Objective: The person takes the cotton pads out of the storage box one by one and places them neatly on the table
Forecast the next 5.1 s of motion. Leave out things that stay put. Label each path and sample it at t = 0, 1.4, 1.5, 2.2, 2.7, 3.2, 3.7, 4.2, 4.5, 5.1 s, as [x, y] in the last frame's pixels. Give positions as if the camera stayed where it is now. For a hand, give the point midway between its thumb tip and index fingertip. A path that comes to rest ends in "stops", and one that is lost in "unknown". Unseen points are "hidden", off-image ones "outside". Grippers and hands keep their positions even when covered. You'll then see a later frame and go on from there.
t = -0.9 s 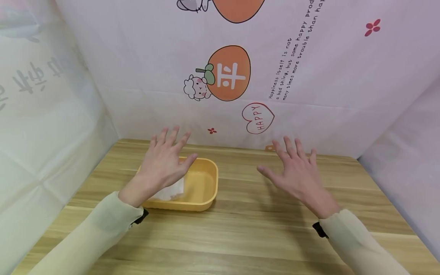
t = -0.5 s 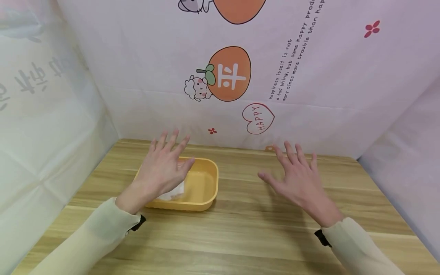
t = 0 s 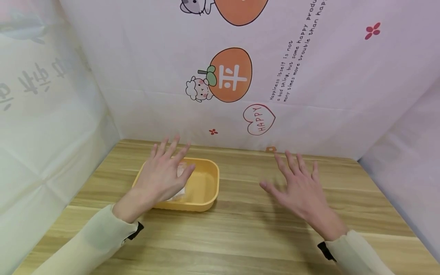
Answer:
yellow plastic storage box: [180, 186] [180, 186] [180, 186] [177, 184] [179, 184] [182, 185] [184, 185] [186, 185] [189, 186] [193, 186]
left hand: [196, 155] [162, 175] [155, 175] [145, 184] [146, 184] [150, 185] [150, 186] [153, 186] [155, 187] [160, 187]
right hand: [274, 168] [268, 186] [266, 188] [252, 189] [244, 188] [238, 185] [226, 186] [217, 183] [213, 181] [206, 179]

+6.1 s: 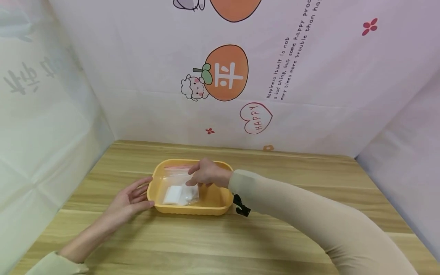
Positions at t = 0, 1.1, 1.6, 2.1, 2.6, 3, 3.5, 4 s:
clear zip bag with cotton pad: [181, 184] [183, 182] [186, 177] [207, 164] [237, 150] [253, 157] [255, 172] [256, 177]
right hand: [191, 180] [188, 179] [194, 172] [209, 158] [241, 143] [259, 149] [261, 164] [264, 170]

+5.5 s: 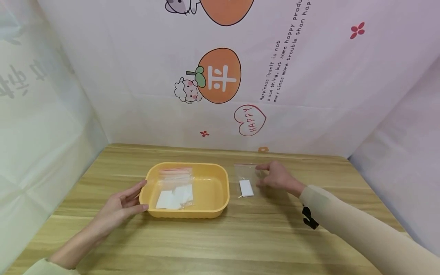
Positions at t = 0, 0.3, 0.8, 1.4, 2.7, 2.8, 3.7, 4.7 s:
right hand: [260, 176] [259, 180] [258, 171] [228, 167] [190, 184] [188, 184] [191, 175] [193, 178]

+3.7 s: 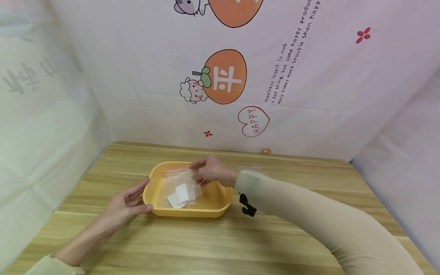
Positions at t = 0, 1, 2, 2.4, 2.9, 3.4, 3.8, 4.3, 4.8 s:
clear zip bag with cotton pad: [183, 184] [186, 182] [243, 169] [262, 188] [261, 216] [262, 223] [263, 223] [263, 223] [259, 224]
right hand: [195, 175] [197, 177] [250, 161] [268, 179] [269, 207] [272, 217] [273, 219] [276, 224] [272, 227]

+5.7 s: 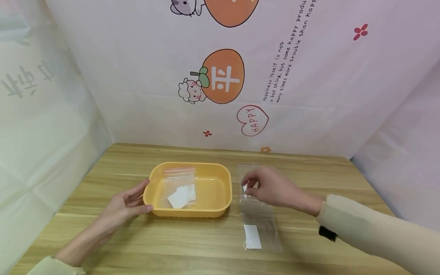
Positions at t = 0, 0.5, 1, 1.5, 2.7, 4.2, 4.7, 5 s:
clear zip bag with cotton pad: [180, 189] [180, 189] [180, 189] [179, 188] [182, 186] [220, 167] [256, 169] [268, 174]
right hand: [249, 191] [210, 181] [194, 186] [193, 186] [189, 184] [226, 162] [263, 163] [273, 167]

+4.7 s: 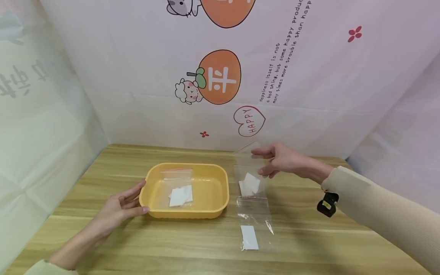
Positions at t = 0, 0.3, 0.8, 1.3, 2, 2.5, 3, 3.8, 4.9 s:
clear zip bag with cotton pad: [252, 169] [264, 174] [271, 177] [275, 180] [272, 181] [271, 182] [267, 174] stops
right hand: [259, 163] [270, 167] [280, 172] [284, 176] [285, 180] [284, 184] [284, 182] [211, 180] [186, 191]

